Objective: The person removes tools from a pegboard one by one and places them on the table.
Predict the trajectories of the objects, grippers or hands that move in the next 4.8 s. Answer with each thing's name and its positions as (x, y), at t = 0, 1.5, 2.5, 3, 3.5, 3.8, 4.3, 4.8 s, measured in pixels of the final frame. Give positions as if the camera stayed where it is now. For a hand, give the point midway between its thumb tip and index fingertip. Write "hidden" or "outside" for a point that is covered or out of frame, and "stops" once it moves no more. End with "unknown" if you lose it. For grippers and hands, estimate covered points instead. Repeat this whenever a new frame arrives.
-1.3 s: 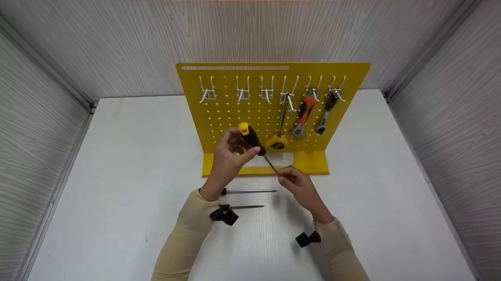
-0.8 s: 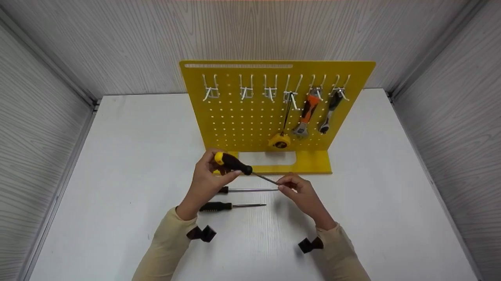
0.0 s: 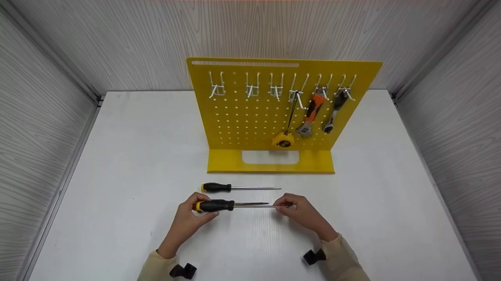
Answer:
black and yellow flathead screwdriver: (235, 206) (231, 218) (230, 217) (230, 217) (200, 215) stops
left hand: (213, 203) (207, 216) (202, 213) (200, 212) (195, 193) (202, 180) (232, 154) (264, 128)
right hand: (271, 203) (271, 212) (272, 212) (271, 213) (278, 196) (287, 178) (294, 162) (290, 152)

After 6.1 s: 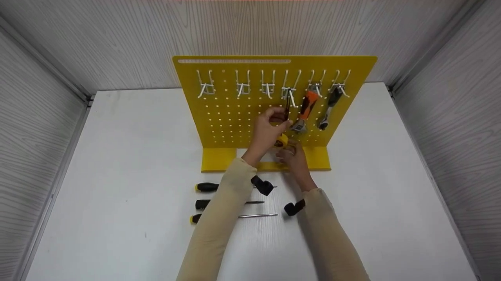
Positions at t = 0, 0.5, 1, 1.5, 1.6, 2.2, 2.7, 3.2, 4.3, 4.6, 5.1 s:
yellow tape measure with black strap: (281, 141) (283, 145) (287, 152) (293, 157) (294, 159) (302, 164) (307, 172) (315, 176) (326, 184) stops
left hand: (286, 113) (283, 115) (289, 118) (295, 124) (296, 125) (291, 133) (280, 146) (268, 155) (265, 182) (267, 184) (269, 186)
right hand: (280, 141) (284, 144) (289, 147) (293, 153) (294, 154) (301, 156) (306, 162) (314, 165) (325, 169) stops

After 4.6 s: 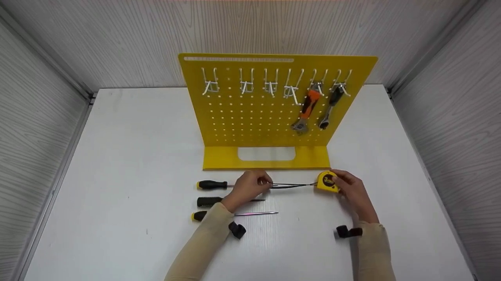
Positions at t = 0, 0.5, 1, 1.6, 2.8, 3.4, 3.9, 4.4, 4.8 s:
left hand: (268, 181) (270, 183) (268, 184) (267, 183) (276, 160) (288, 135) (296, 122) (300, 115) (298, 114)
right hand: (327, 169) (326, 169) (324, 170) (326, 171) (330, 152) (313, 142) (306, 135) (302, 130) (301, 129)

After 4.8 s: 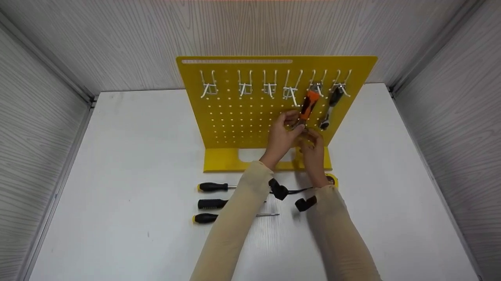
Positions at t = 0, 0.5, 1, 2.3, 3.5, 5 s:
orange-handled adjustable wrench: (307, 109) (307, 111) (306, 113) (310, 120) (313, 136) (300, 173)
left hand: (298, 115) (299, 114) (299, 117) (303, 125) (309, 141) (295, 169)
right hand: (301, 130) (300, 131) (297, 135) (302, 145) (315, 158) (327, 178)

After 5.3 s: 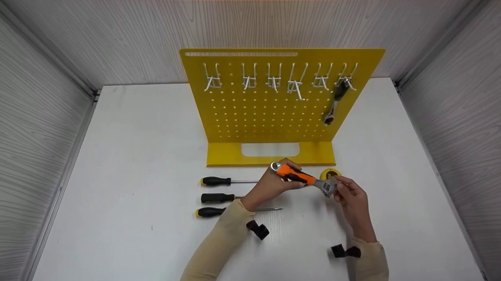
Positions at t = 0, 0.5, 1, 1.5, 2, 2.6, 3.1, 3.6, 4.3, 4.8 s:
orange-handled adjustable wrench: (304, 178) (305, 184) (306, 191) (308, 195) (310, 202) stops
left hand: (300, 174) (297, 180) (294, 187) (293, 194) (294, 200) (294, 199) (293, 197) (293, 196) (290, 198) (288, 198)
right hand: (332, 176) (335, 177) (336, 181) (337, 184) (341, 190) stops

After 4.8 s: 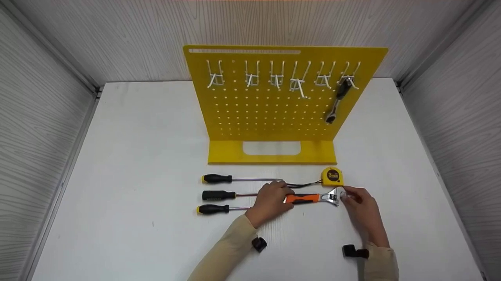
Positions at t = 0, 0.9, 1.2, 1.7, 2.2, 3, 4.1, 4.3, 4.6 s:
left hand: (289, 196) (289, 187) (293, 175) (306, 149) (312, 133) (320, 106) (321, 113) (322, 115) (323, 118)
right hand: (341, 188) (348, 174) (346, 165) (340, 140) (332, 125) (328, 115) (324, 117) (325, 120) (325, 123)

